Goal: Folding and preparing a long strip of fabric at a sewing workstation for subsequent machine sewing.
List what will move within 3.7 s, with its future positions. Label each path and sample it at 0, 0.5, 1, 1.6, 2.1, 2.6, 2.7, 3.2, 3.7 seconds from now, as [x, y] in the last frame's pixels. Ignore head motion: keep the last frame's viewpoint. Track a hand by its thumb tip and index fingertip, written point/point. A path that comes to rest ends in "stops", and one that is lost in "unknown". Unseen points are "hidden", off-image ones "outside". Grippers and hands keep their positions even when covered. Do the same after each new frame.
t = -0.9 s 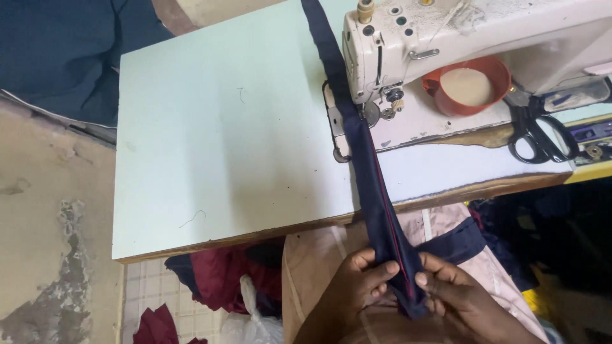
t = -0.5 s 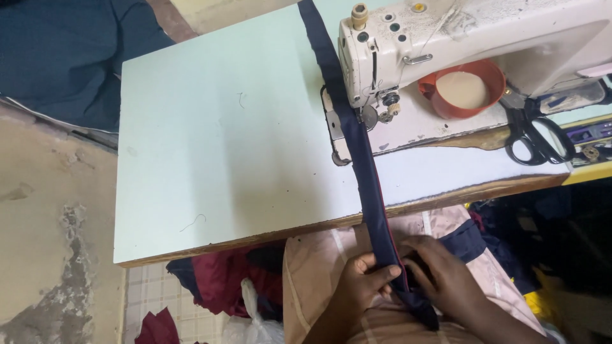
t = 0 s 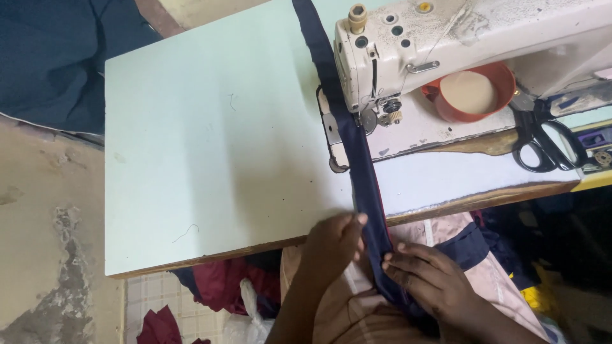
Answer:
long navy fabric strip with red piping: [368, 201] [367, 194] [365, 196] [364, 194] [365, 200] [362, 178] [357, 169] [355, 154] [379, 173]
left hand: [368, 217]/[365, 251] [362, 177]/[354, 151] [359, 168]/[364, 175] [358, 178]/[363, 155] [375, 190]/[366, 158] [368, 161]/[362, 139] [365, 148]/[354, 133] [369, 147]/[346, 116] [384, 247]/[389, 231]
right hand: [403, 287]/[386, 267] [395, 273]/[382, 257] [392, 275]/[378, 262] [394, 280]/[377, 262] [390, 282]/[373, 264] [386, 244]/[373, 233] [384, 231]/[369, 220] [397, 218]/[389, 209] [376, 333]/[380, 333]

